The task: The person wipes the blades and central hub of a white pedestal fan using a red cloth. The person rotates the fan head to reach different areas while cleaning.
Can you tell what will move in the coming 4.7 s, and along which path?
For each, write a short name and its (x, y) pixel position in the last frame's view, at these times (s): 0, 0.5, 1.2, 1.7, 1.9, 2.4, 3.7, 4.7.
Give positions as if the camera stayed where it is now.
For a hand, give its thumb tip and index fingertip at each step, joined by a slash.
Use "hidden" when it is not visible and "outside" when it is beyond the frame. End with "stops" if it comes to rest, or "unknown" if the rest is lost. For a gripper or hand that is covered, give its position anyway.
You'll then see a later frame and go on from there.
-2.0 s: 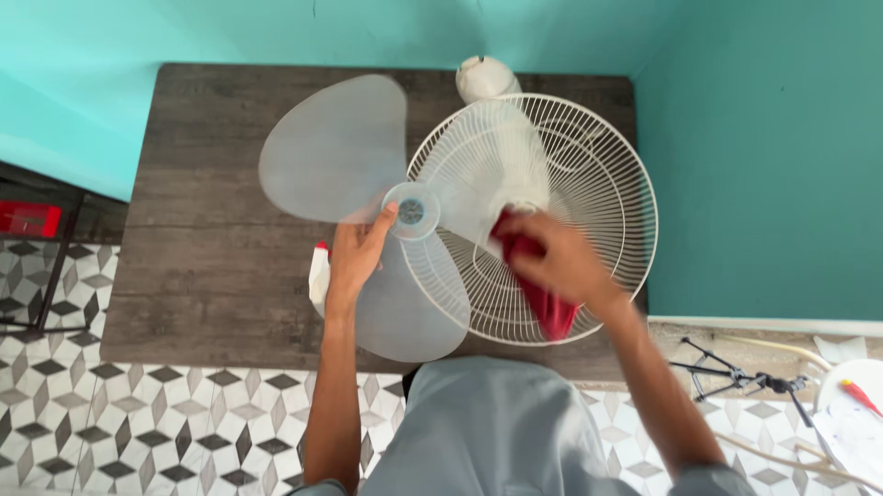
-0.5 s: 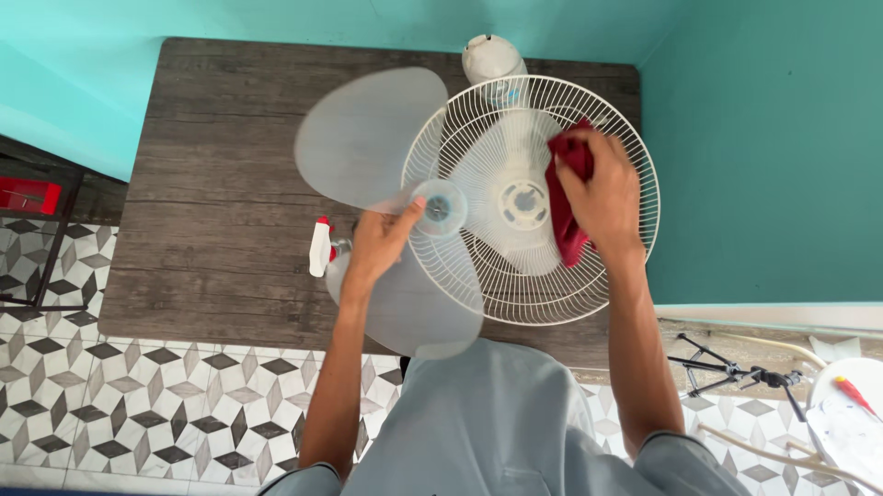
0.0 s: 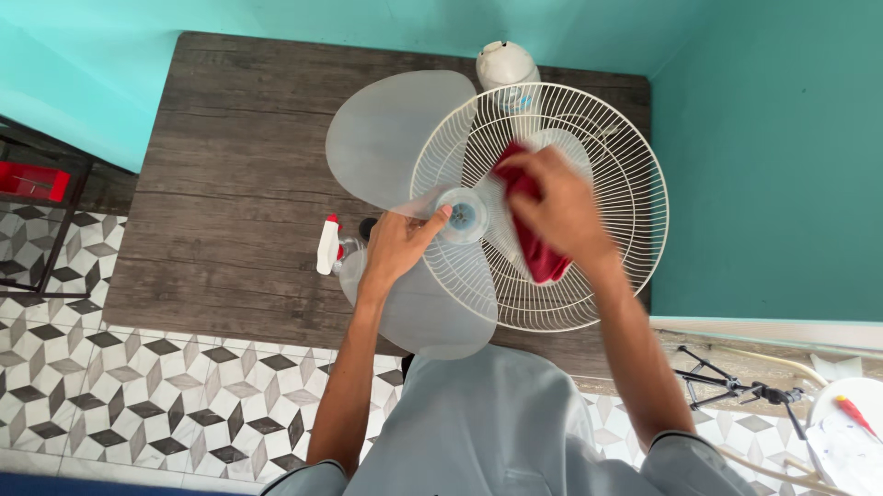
translucent three-blade fan propeller: (461, 216) (471, 211) (464, 213) (458, 206) (465, 205) (471, 210) (475, 217) (445, 207)
red cloth: (531, 216) (508, 217) (545, 182) (537, 212) (544, 188) (592, 188) (570, 198) (546, 267)
left hand: (450, 212)/(443, 195) (471, 209)/(460, 183) (452, 210)/(444, 188) (448, 203)/(440, 185) (462, 208)/(450, 181) (465, 209)/(456, 185) (467, 219)/(459, 189) (437, 205)/(429, 180)
right hand: (517, 197)/(512, 162) (502, 202)/(492, 168) (543, 158)/(540, 122) (528, 187)/(523, 157) (540, 159)/(537, 124) (595, 158)/(597, 126) (569, 171)/(574, 144) (541, 231)/(546, 213)

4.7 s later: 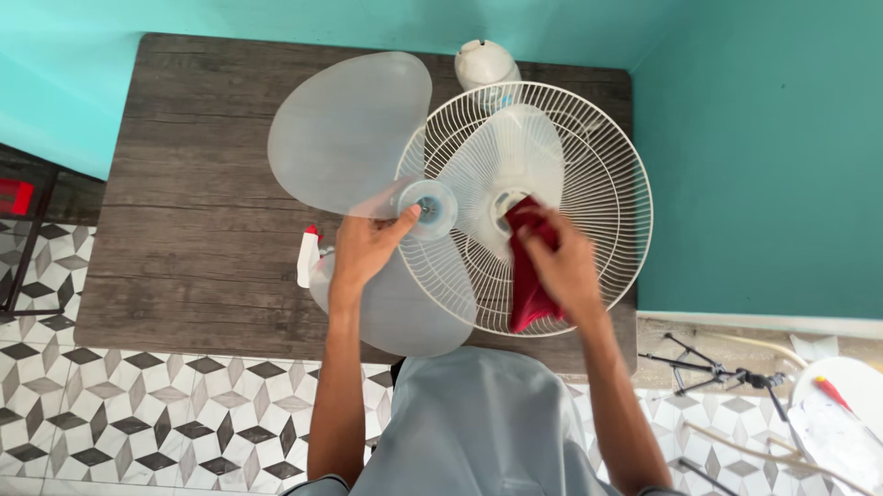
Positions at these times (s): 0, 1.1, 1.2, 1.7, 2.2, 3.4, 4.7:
translucent three-blade fan propeller: (428, 209) (468, 213) (453, 211) (456, 214) (437, 210) (423, 202) (449, 216)
red cloth: (533, 265) (510, 226) (512, 259) (566, 199) (570, 215) (535, 248) (511, 226)
left hand: (420, 208)/(410, 181) (464, 217)/(455, 183) (446, 206)/(439, 173) (450, 214)/(443, 185) (429, 208)/(423, 178) (413, 203)/(408, 177) (440, 213)/(432, 188)
right hand: (526, 229)/(530, 209) (504, 205)/(507, 180) (501, 225)/(505, 202) (561, 167)/(571, 141) (576, 184)/(580, 159) (528, 224)/(522, 196) (498, 226)/(506, 183)

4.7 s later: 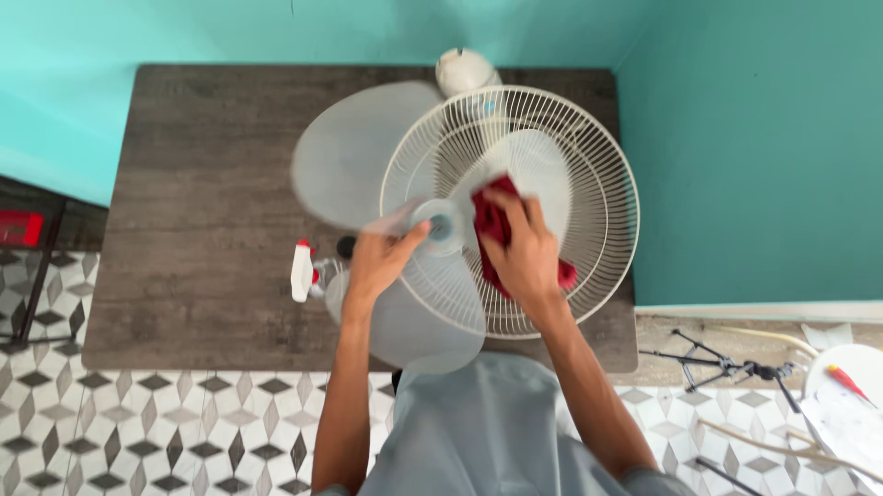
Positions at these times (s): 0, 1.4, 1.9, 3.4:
translucent three-blade fan propeller: (439, 227) (451, 230) (456, 226) (399, 178)
red cloth: (499, 234) (541, 183) (521, 207) (558, 227)
left hand: (429, 224)/(421, 200) (440, 232)/(432, 208) (445, 225)/(437, 207) (389, 187)/(382, 175)
right hand: (486, 234)/(492, 192) (544, 166)/(547, 128) (520, 193)/(517, 155) (555, 203)/(572, 172)

